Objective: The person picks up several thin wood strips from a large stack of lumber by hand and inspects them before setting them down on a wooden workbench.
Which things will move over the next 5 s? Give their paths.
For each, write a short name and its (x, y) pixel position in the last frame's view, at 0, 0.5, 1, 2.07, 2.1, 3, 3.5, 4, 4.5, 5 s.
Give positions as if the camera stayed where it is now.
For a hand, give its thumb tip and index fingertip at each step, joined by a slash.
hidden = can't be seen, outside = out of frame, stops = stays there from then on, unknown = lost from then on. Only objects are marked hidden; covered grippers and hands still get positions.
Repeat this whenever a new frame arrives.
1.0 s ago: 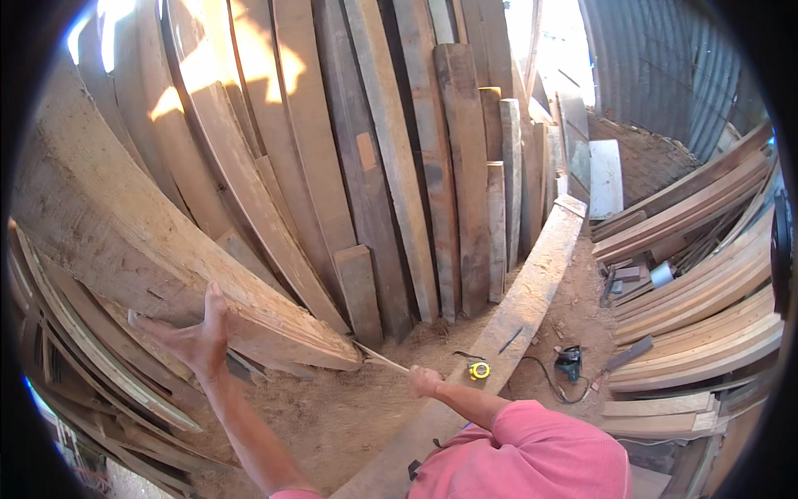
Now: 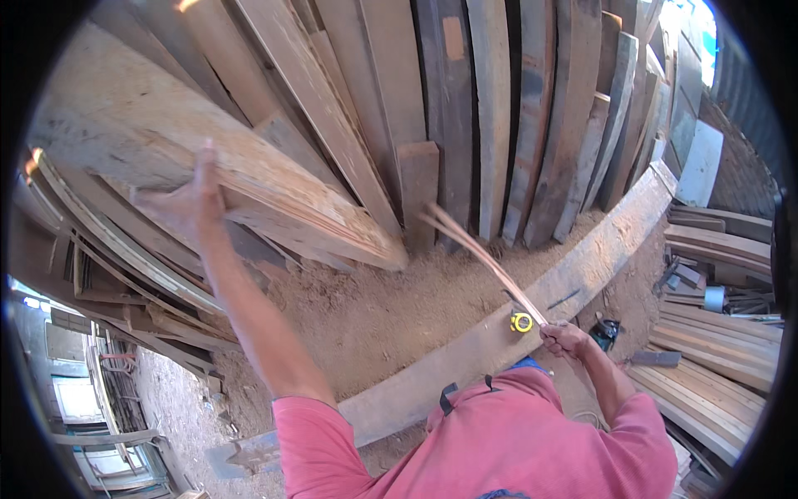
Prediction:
large thick wooden plank: (193, 156) (204, 112) (250, 56) (200, 387) stops
bundle of thin wood strips: (501, 277) (507, 279) (502, 205) (470, 199) (466, 202) (315, 448) (310, 471) (312, 460) (314, 455) (312, 464)
left hand: (209, 141)/(145, 163) (237, 126)/(165, 124) (301, 129)/(234, 135) (337, 156)/(325, 155) (341, 163)/(336, 162) (289, 467)/(285, 463) (289, 492)/(286, 487) (288, 484)/(285, 481) (281, 469)/(282, 466) (300, 459)/(296, 455)
right hand: (540, 329)/(547, 341) (536, 337)/(545, 343) (534, 287)/(545, 294) (522, 284)/(528, 292) (520, 290)/(526, 297) (433, 420)/(454, 416) (417, 431)/(440, 429) (423, 422)/(446, 422) (422, 420)/(436, 413) (312, 457)/(307, 439)

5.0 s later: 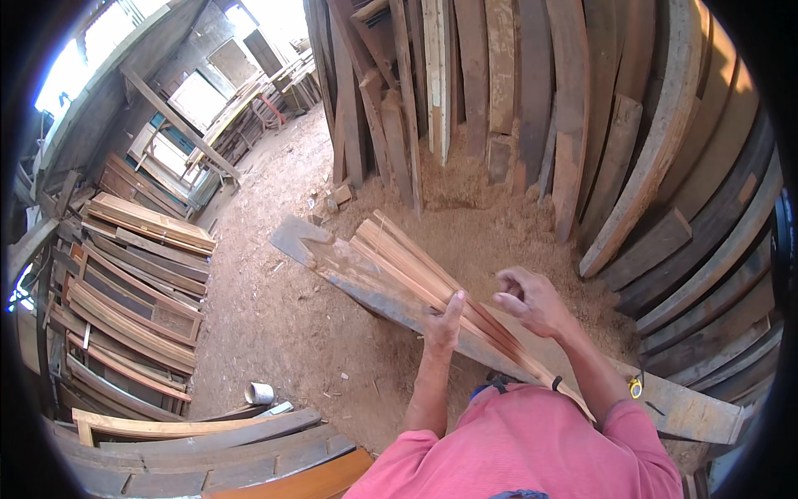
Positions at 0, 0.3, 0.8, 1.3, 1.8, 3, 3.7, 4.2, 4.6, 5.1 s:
bundle of thin wood strips: (459, 309) (448, 309) (451, 331) (460, 328) (460, 325) (458, 299) (455, 298) (448, 308) (461, 317) (496, 334)
thin wood strip: hidden hidden (534, 242) (579, 337) (547, 366) (535, 341) (536, 342) hidden hidden hidden
thin wood strip: hidden hidden (402, 310) (413, 312) (400, 296) (413, 308) (410, 304) (425, 312) (432, 318) hidden
left hand: (458, 295)/(455, 289) (457, 300)/(458, 296) (416, 298)/(428, 304) (410, 298)/(417, 288) (393, 280)/(391, 273) (403, 304)/(417, 296) (403, 299)/(419, 290) (437, 299)/(437, 295) (429, 297)/(434, 287) (438, 299)/(446, 295)
right hand: (502, 300)/(506, 284) (453, 293)/(453, 289) (533, 242)/(525, 252) (578, 347)/(575, 351) (549, 383)/(550, 389) (547, 361)/(545, 372) (547, 360)/(548, 372) (544, 361)/(547, 368) (544, 358)/(542, 364) (533, 363)/(537, 344)

